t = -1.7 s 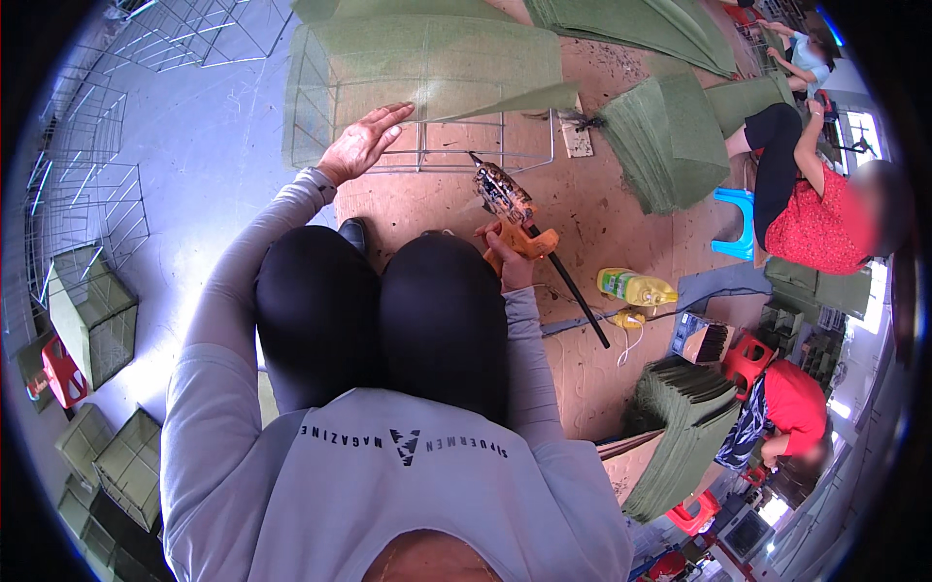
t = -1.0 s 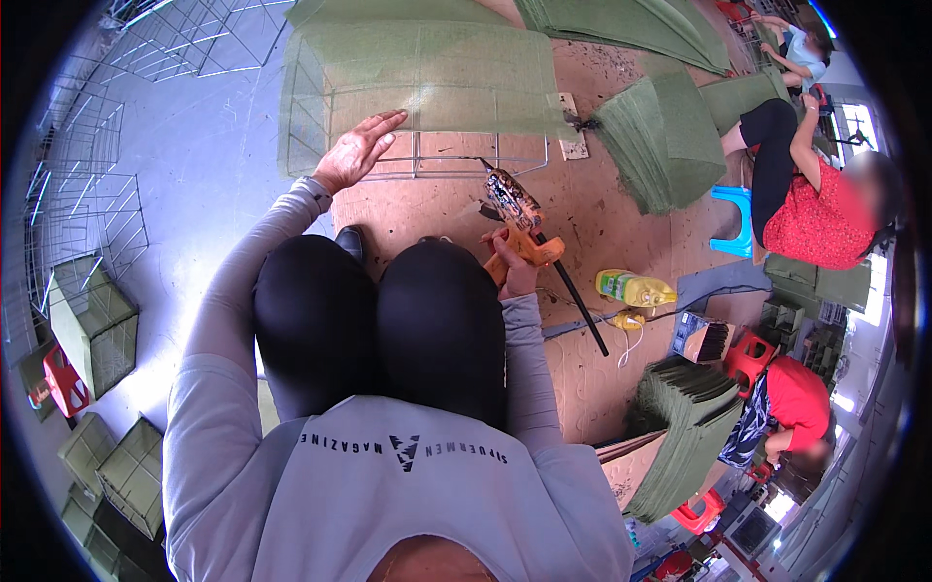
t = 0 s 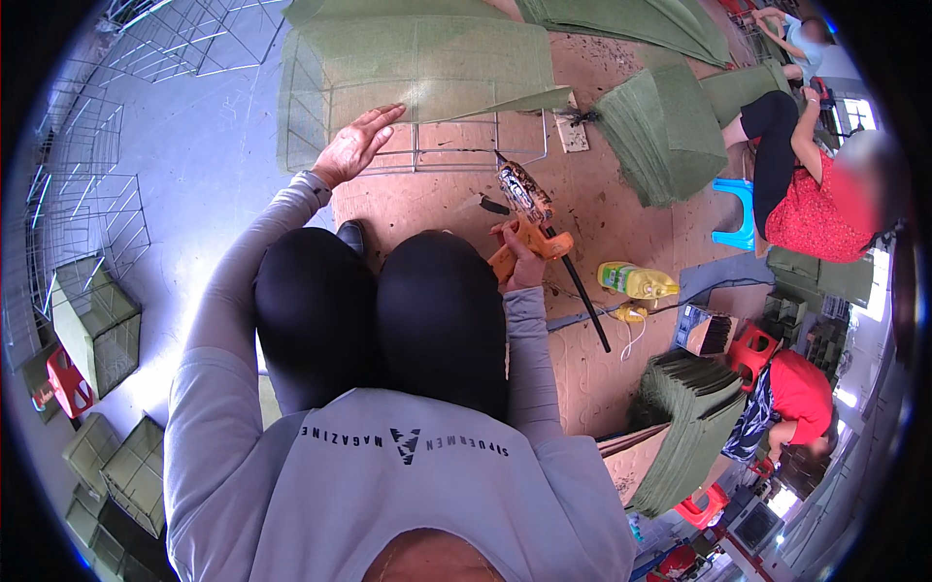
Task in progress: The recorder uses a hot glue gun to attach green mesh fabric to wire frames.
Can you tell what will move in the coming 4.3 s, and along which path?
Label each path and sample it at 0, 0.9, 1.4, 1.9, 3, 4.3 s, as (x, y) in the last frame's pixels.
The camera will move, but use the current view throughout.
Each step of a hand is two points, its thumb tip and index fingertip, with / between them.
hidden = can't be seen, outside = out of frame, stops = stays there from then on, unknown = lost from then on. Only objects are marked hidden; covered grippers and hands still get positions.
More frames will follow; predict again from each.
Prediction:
orange hot glue gun: (536, 217) (549, 222) (549, 222) (561, 223) stops
right hand: (509, 230)/(513, 227) (519, 231)/(523, 227) (520, 231)/(526, 227) (528, 231)/(535, 226) (540, 229)/(552, 220) (537, 229)/(546, 222)

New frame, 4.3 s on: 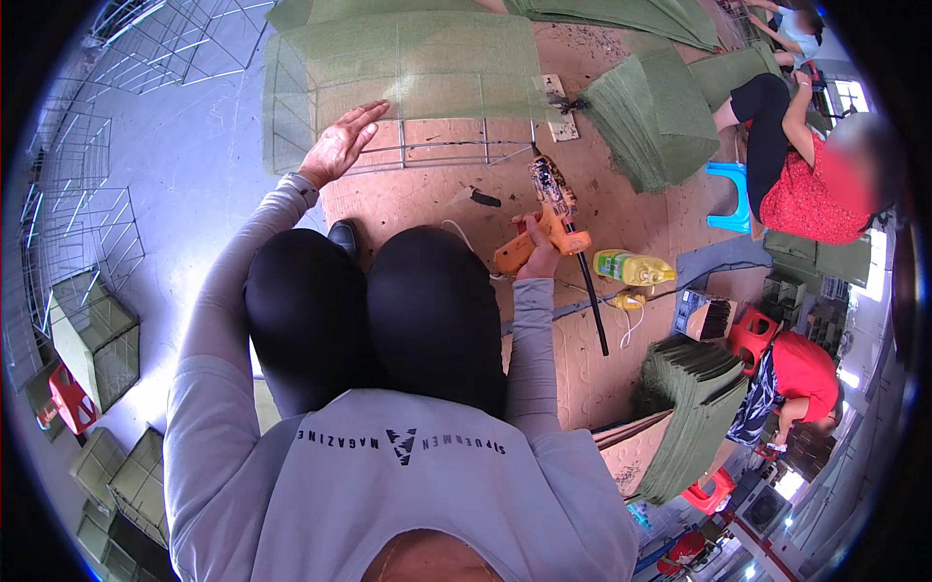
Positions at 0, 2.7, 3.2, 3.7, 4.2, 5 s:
orange hot glue gun: (559, 214) (531, 209) (525, 206) (518, 206) (513, 203) (498, 202)
right hand: (529, 219)/(538, 211) (503, 222)/(508, 216) (496, 222)/(502, 217) (491, 222)/(497, 217) (487, 221)/(492, 216) (472, 222)/(474, 221)

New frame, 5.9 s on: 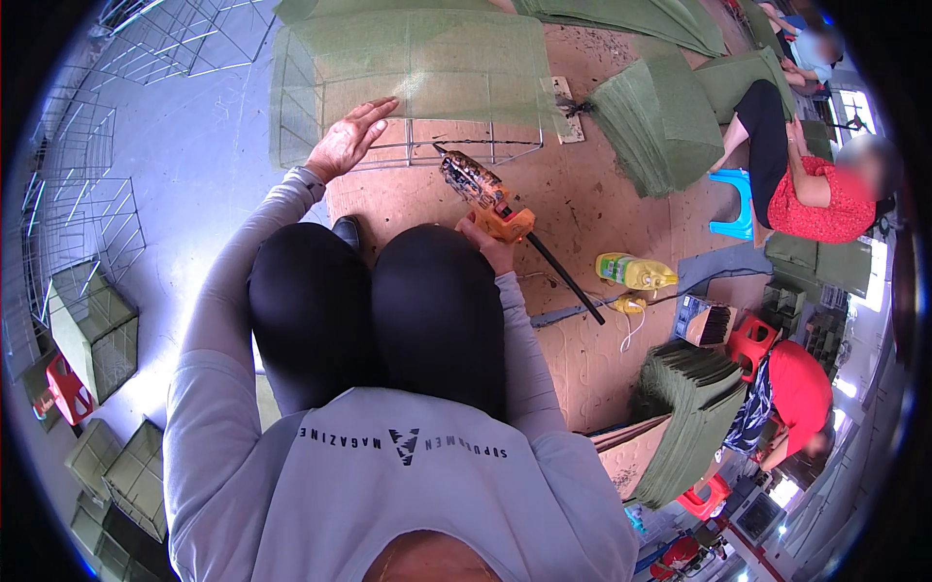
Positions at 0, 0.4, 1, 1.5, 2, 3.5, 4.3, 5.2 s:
orange hot glue gun: (491, 199) (484, 199) (474, 196) (471, 195) (501, 204) (568, 224) (574, 184) (576, 171)
green mesh sheet: hidden hidden hidden (413, 66) hidden (428, 70) (446, 72) (430, 76)
right hand: (463, 224)/(468, 218) (457, 222)/(462, 216) (452, 217)/(457, 214) (451, 218)/(455, 213) (472, 227)/(475, 223) (538, 228)/(538, 225) (566, 185)/(559, 184) (554, 184)/(551, 195)

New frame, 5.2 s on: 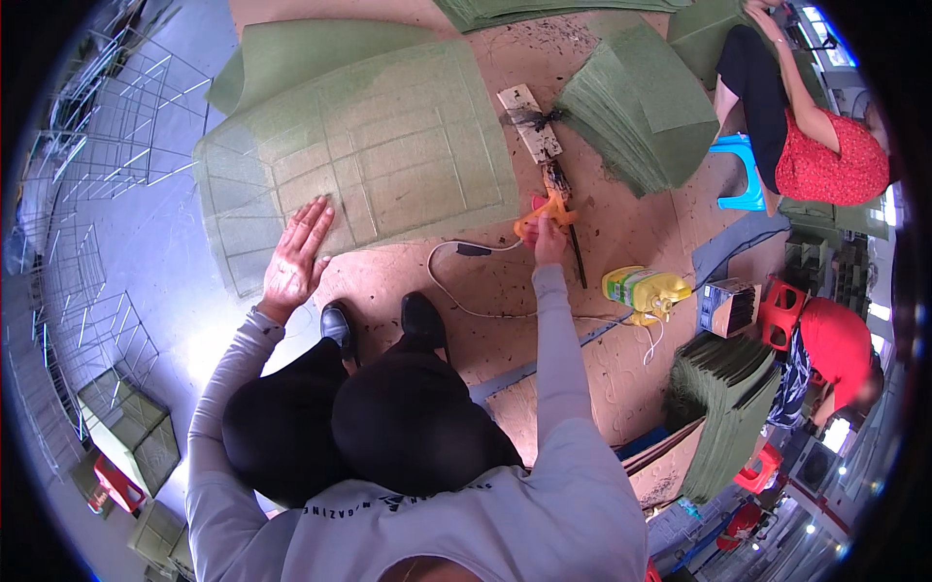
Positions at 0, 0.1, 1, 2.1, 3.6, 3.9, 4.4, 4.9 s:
orange hot glue gun: (558, 204) (557, 206) (557, 206) (557, 206) (557, 206) (565, 208) (556, 200) (580, 264)
right hand: (539, 215)/(540, 226) (545, 209)/(525, 217) (525, 202)/(529, 197) (515, 190)/(516, 191) (507, 217)/(517, 181) (568, 229)/(574, 223) (530, 212)/(547, 221) (547, 288)/(550, 268)

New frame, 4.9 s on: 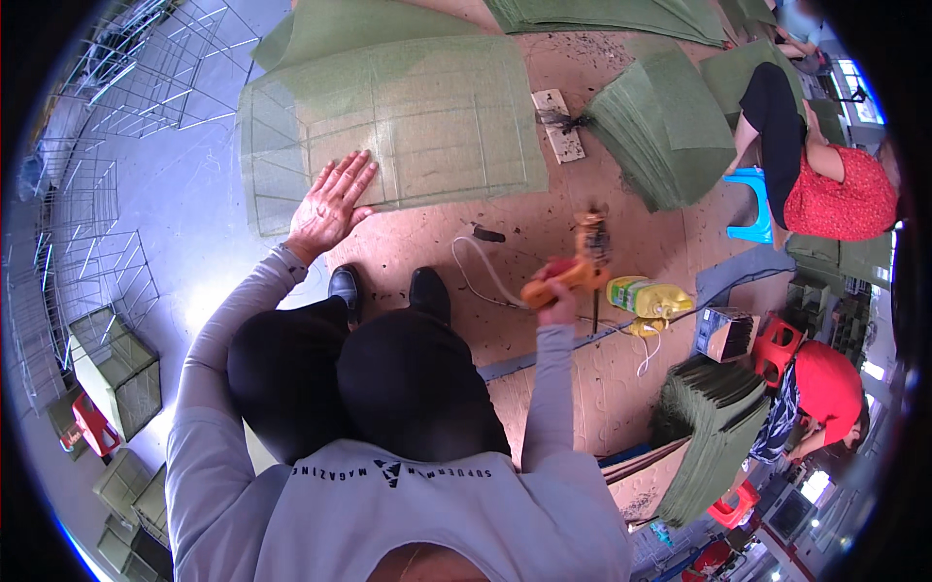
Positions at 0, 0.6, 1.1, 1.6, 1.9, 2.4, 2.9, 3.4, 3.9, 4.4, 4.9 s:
orange hot glue gun: (590, 259) (493, 258) (502, 239) (533, 236) (552, 248) (501, 239) (456, 239) (525, 235) (511, 232) (534, 174) (530, 247)
green mesh sheet: (390, 125) hidden hidden hidden hidden hidden (390, 124) (389, 122) (385, 110) (382, 98) (385, 99)
right hand: (556, 278)/(560, 260) (480, 278)/(464, 278) (485, 255)/(470, 254) (519, 245)/(501, 241) (540, 260)/(523, 256) (483, 252)/(474, 252) (436, 258)/(436, 257) (506, 243)/(497, 245) (488, 243)/(484, 241) (519, 184)/(508, 189) (523, 259)/(503, 252)

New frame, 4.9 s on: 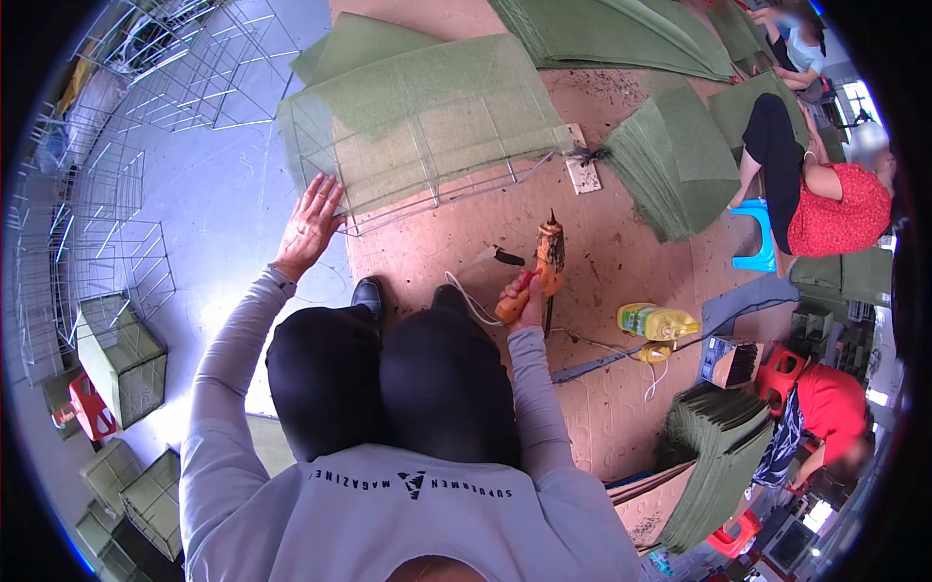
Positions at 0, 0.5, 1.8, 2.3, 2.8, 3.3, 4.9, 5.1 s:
orange hot glue gun: (548, 266) (558, 236) (461, 244) (436, 233) (433, 231) (435, 232) (451, 247) (449, 246)
green mesh sheet: (422, 121) (422, 96) (406, 101) (405, 104) (401, 102) (407, 102) (412, 101) (413, 99)
wire frame: (421, 150) (418, 128) (414, 136) stops
left hand: (340, 222)/(338, 185) (369, 198)/(361, 166) (347, 196)/(342, 195) (351, 174)/(353, 168) (352, 173)/(354, 167) (348, 199)/(350, 196) (356, 193)/(355, 195) (356, 194)/(354, 194)
right hand: (540, 279)/(521, 272) (550, 248)/(528, 244) (447, 274)/(441, 260) (426, 261)/(423, 255) (421, 258)/(422, 252) (424, 260)/(426, 250) (436, 275)/(437, 270) (435, 274)/(437, 267)

